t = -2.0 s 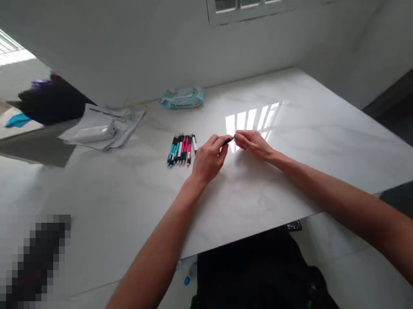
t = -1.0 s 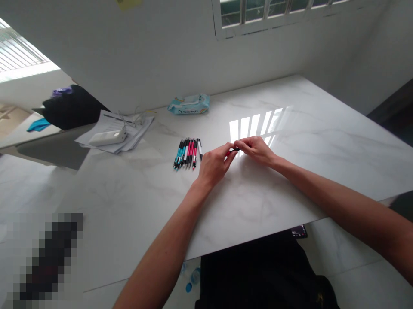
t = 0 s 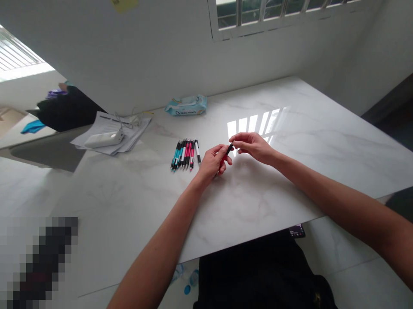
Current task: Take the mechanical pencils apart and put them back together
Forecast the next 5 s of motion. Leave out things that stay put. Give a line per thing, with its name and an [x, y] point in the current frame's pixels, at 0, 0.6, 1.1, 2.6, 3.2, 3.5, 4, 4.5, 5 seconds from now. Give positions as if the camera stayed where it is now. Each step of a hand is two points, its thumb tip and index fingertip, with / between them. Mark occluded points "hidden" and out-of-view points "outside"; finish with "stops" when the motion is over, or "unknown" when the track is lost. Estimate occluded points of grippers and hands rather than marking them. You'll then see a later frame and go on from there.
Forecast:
red mechanical pencil: [224, 157] [225, 148] [223, 141] [232, 153] [233, 154] [233, 155] [234, 156] [234, 155] [235, 159]
left hand: [232, 145]/[234, 150] [230, 145]/[229, 145] [226, 143]/[225, 137] [238, 149]/[233, 152] [240, 153]/[233, 153] [240, 154]/[233, 154] [241, 154]/[233, 154] [240, 154]/[233, 155] [243, 156]/[237, 156]
right hand: [232, 144]/[230, 143] [237, 140]/[238, 134] [253, 136]/[247, 132] [233, 140]/[229, 140] [233, 144]/[227, 132] [233, 146]/[228, 133] [233, 145]/[229, 134] [233, 146]/[231, 128] [241, 130]/[240, 115]

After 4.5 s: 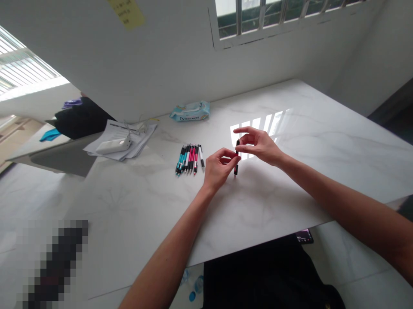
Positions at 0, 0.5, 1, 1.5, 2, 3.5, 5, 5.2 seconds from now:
red mechanical pencil: [237, 159] [238, 163] [237, 159] [236, 161] [235, 161] [221, 151] [244, 145] [245, 145]
black pencil grip: hidden [243, 136] [259, 134] [256, 142] [258, 142] hidden [258, 140] [258, 140]
thin pencil lead tube: hidden [241, 149] [237, 144] [238, 143] [235, 142] [238, 161] [265, 148] [265, 148]
left hand: [243, 158]/[236, 159] [245, 160]/[239, 160] [242, 156]/[237, 156] [243, 157]/[238, 157] [240, 153]/[236, 155] [234, 151]/[231, 150] [249, 148]/[251, 146] [249, 147]/[249, 147]
right hand: [235, 150]/[233, 133] [243, 134]/[242, 120] [254, 133]/[255, 129] [261, 136]/[256, 136] [256, 136]/[253, 136] [233, 158]/[232, 159] [267, 143]/[262, 143] [266, 144]/[261, 143]

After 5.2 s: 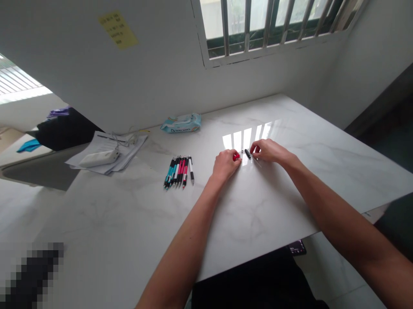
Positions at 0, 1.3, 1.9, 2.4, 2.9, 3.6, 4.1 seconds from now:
red mechanical pencil: [236, 157] [223, 147] [228, 148] [239, 137] [252, 148] [253, 154] [250, 157]
left hand: [240, 159]/[240, 159] [226, 146]/[232, 142] [221, 144]/[218, 145] [235, 154]/[231, 154] [244, 161]/[244, 162] [244, 161]/[247, 161] [246, 161]/[247, 159]
right hand: [256, 156]/[252, 155] [234, 155]/[236, 155] [230, 150]/[234, 150] [243, 134]/[247, 135] [251, 148]/[254, 148] [253, 154]/[259, 157] [251, 155]/[254, 159]

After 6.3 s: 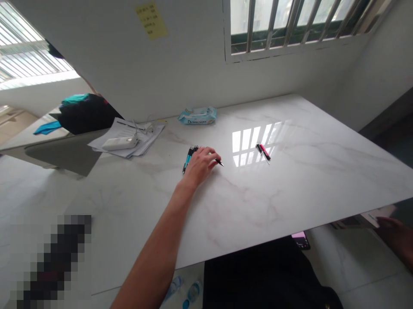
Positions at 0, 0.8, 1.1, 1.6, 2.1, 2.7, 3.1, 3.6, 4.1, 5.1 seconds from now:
white mechanical pencil: [216, 160] [219, 151] [227, 154] [231, 156] [236, 160] [234, 160] [230, 158] [227, 154] [227, 151] [238, 159]
left hand: [216, 160]/[220, 161] [220, 153]/[224, 149] [228, 156]/[230, 153] [231, 159]/[233, 156] [239, 162]/[240, 160] [237, 158]/[238, 159] [237, 156]/[236, 159] [231, 155]/[232, 149] [230, 155]/[230, 149] [240, 160]/[238, 166]

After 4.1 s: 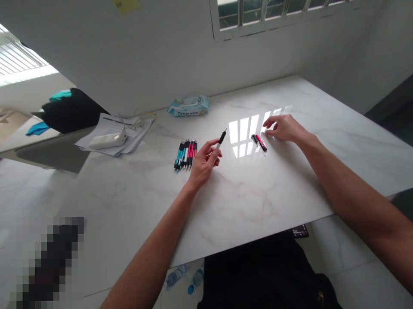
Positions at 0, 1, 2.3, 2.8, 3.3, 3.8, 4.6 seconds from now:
white mechanical pencil: [218, 146] [229, 153] [233, 155] [234, 154] [232, 155] [234, 156] [239, 162]
left hand: [221, 149]/[221, 142] [232, 154]/[231, 160] [237, 154]/[235, 163] [237, 154]/[238, 161] [236, 154]/[240, 160] [237, 155]/[242, 160] [243, 160]/[243, 164]
right hand: [267, 132]/[265, 129] [231, 142]/[245, 149] [235, 150]/[232, 138] [236, 151]/[231, 135] [233, 152]/[227, 135] [235, 148]/[229, 136] [238, 144]/[231, 130]

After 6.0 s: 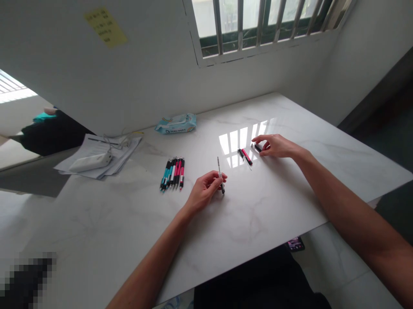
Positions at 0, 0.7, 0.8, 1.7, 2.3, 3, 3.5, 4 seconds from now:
white mechanical pencil: [221, 181] [222, 183] [222, 182] [223, 182] [221, 180] [224, 183] [202, 175] [196, 174]
thin pencil lead tube: [219, 164] [220, 165] [221, 164] [222, 165] [219, 163] [230, 166] [229, 171] [228, 176]
left hand: [225, 177]/[226, 180] [225, 178]/[228, 179] [225, 178]/[228, 180] [226, 179]/[228, 180] [225, 177]/[226, 179] [230, 183]/[228, 185] [220, 172]/[218, 166] [211, 168]/[209, 169]
right hand: [260, 154]/[252, 143] [258, 153]/[251, 144] [258, 152]/[252, 143] [259, 147]/[253, 144] [244, 154]/[241, 149] [229, 170]/[233, 169] [228, 176]/[227, 172] [231, 180]/[228, 176]

